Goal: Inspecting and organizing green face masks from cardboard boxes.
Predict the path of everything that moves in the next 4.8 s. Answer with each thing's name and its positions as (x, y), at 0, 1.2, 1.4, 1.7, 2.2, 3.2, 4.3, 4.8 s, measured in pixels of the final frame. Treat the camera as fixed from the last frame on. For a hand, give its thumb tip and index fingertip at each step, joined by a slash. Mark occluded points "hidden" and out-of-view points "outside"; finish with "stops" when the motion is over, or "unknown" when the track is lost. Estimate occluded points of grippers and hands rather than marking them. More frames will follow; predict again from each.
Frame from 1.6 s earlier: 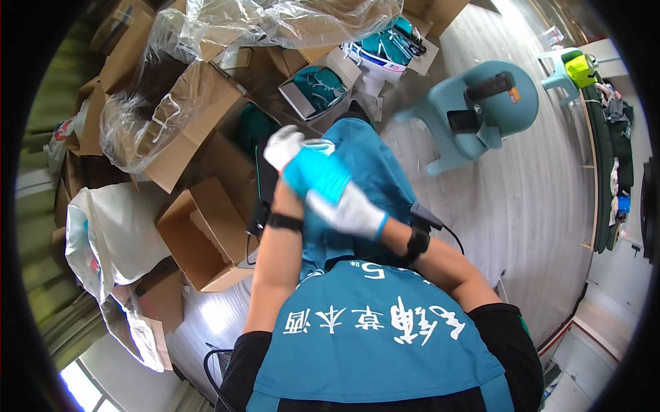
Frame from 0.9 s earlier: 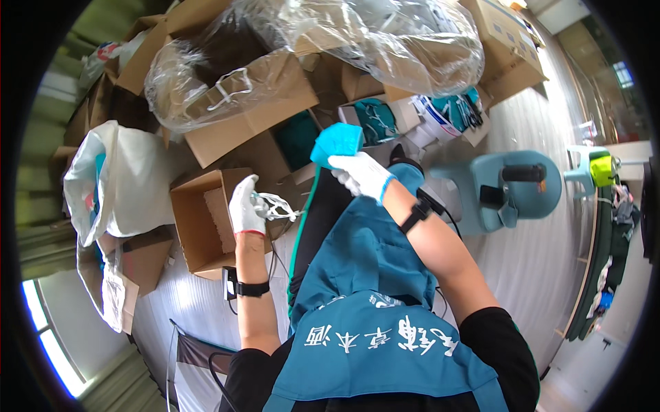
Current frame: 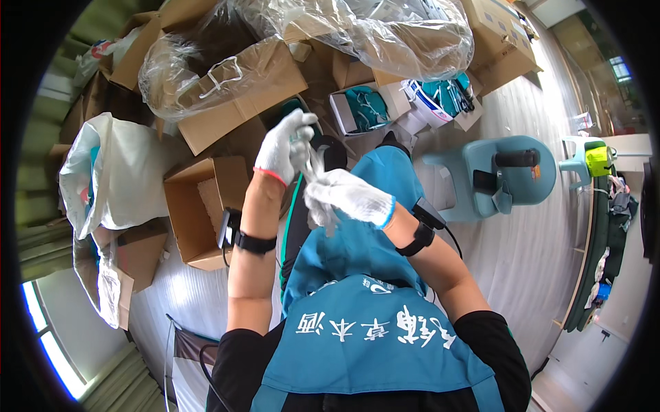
bundle of white elastic straps: (315, 175) (392, 161) (388, 159) (401, 154) (414, 205) (407, 232) (422, 264) (426, 278)
left hand: (295, 113)/(311, 119) (368, 174)/(370, 183) (362, 161)/(372, 167) (367, 161)/(375, 163) (398, 199)/(387, 210) (401, 209)/(392, 227) (413, 241)/(403, 256) (391, 274)/(368, 287)
right hand: (309, 189)/(306, 200) (414, 143)/(398, 140) (414, 143)/(396, 139) (408, 149)/(390, 143) (468, 194)/(473, 190) (412, 220)/(406, 225) (423, 241)/(417, 249) (447, 271)/(442, 279)

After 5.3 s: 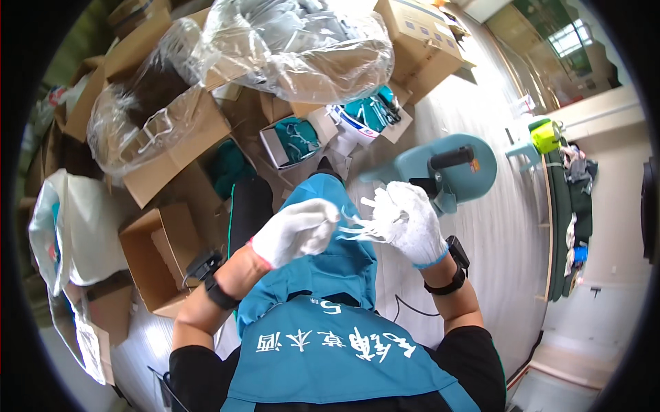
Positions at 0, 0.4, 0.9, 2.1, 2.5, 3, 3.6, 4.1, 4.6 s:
bundle of white elastic straps: (373, 221) (361, 227) (360, 234) (344, 226) (356, 237) (365, 281) (472, 214) (371, 238) (299, 171)
left hand: (321, 212)/(331, 221) (354, 211)/(361, 226) (359, 241)/(355, 263) (336, 194)/(358, 221) (356, 240)/(353, 255) (345, 282)/(346, 302) (215, 267)/(222, 273) (141, 260)/(149, 267) (306, 208)/(292, 175)
right hand: (380, 225)/(381, 199) (366, 215)/(364, 200) (379, 206)/(373, 218) (351, 211)/(353, 209) (342, 231)/(348, 219) (361, 275)/(365, 283) (493, 198)/(479, 186) (384, 190)/(374, 197) (307, 173)/(292, 172)

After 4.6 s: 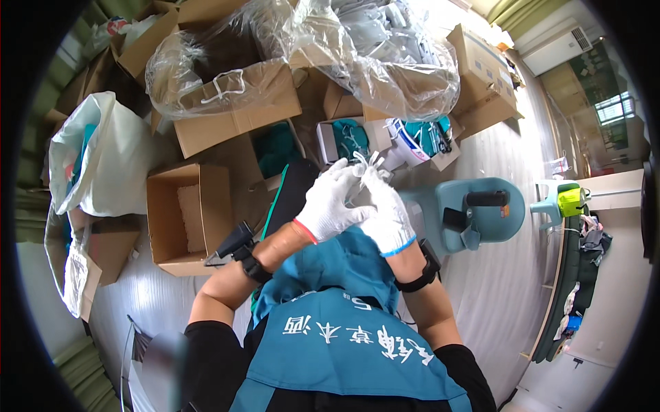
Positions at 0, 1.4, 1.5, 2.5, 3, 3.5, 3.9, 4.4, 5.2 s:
stack of teal folded face masks: hidden hidden hidden hidden (364, 156) (389, 161) (404, 149) (382, 138) (399, 175)
left hand: (368, 204)/(363, 171) (322, 168)/(315, 166) (324, 172)/(316, 170) (304, 160)/(306, 159) (309, 160)/(310, 159) (318, 153)/(315, 157) (299, 144)/(298, 147) (366, 124)/(372, 118) (317, 113)/(314, 105)
right hand: (375, 173)/(361, 168) (394, 169)/(390, 171) (390, 164)/(388, 167) (345, 154)/(351, 151) (371, 154)/(374, 152) (393, 166)/(396, 160) (420, 167)/(428, 169) (395, 173)/(406, 172) (430, 170)/(426, 167)

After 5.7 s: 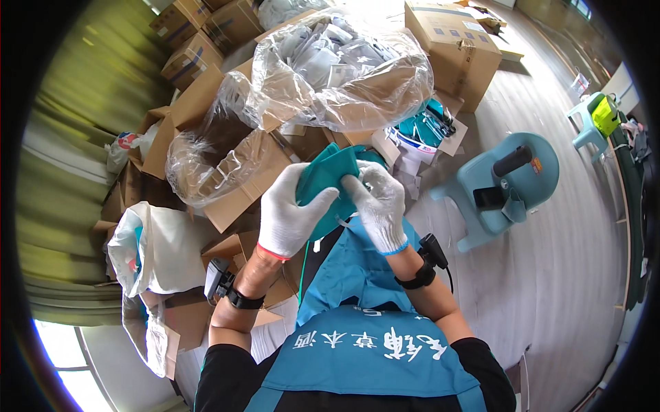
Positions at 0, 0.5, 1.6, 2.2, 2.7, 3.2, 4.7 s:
stack of teal folded face masks: (330, 187) (294, 173) (363, 142) (329, 159) (304, 196) (328, 235) (327, 239)
left hand: (327, 189)/(318, 176) (287, 168)/(280, 153) (322, 198)/(320, 181) (319, 168)/(329, 169) (281, 187)/(298, 183) (312, 219)/(312, 227) (351, 227)/(351, 248)
right hand: (345, 180)/(347, 173) (390, 154)/(415, 119) (378, 150)/(373, 143) (334, 186)/(331, 168) (320, 220)/(317, 223) (307, 256)/(308, 261) (352, 234)/(363, 230)

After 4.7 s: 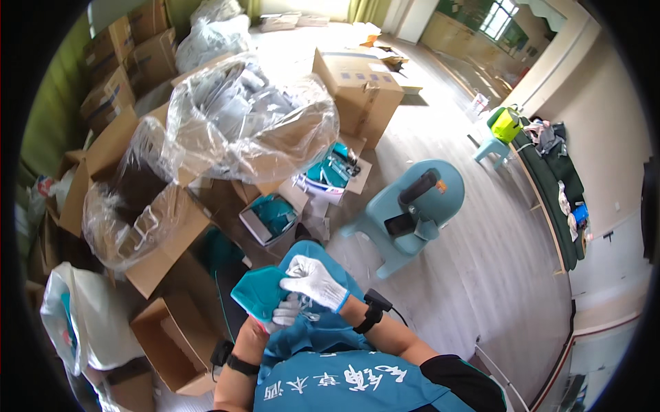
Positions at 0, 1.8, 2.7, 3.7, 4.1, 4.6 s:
stack of teal folded face masks: (260, 291) (252, 306) (246, 302) (242, 293) (218, 263) hidden
bundle of white elastic straps: (303, 299) hidden (249, 313) (327, 283) (350, 273) (333, 264)
left hand: (280, 277)/(285, 297) (246, 289)/(242, 293) (223, 284)/(232, 297) (220, 289)/(227, 293) (204, 271)/(208, 277) (222, 262)/(222, 262)
right hand: (283, 283)/(292, 277) (240, 336)/(234, 334) (248, 307)/(254, 313) (337, 279)/(342, 279) (344, 266)/(343, 272) (337, 253)/(337, 256)

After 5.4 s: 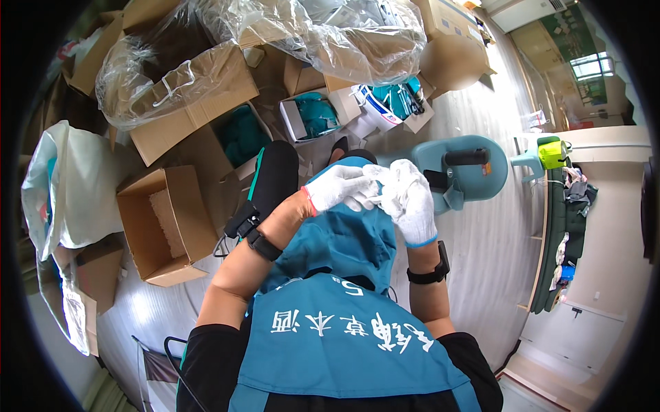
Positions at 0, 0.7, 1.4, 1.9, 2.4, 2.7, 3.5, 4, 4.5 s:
bundle of white elastic straps: (388, 190) (391, 194) (383, 192) (406, 257) (461, 186) (421, 182) (407, 183) (398, 182) (391, 176)
left hand: (371, 180)/(376, 188) (377, 206)/(377, 215) (364, 208)/(355, 223) (377, 292)/(372, 301) (340, 209)/(335, 223) (362, 185)/(365, 200) (375, 189)/(367, 199) (393, 203)/(382, 200) (385, 187)/(386, 194)
right hand: (399, 173)/(391, 175) (409, 173)/(403, 180) (374, 188)/(380, 184) (406, 259)/(397, 253) (479, 154)/(475, 169) (430, 154)/(424, 155) (384, 181)/(386, 170) (415, 157)/(403, 156) (395, 169)/(380, 161)

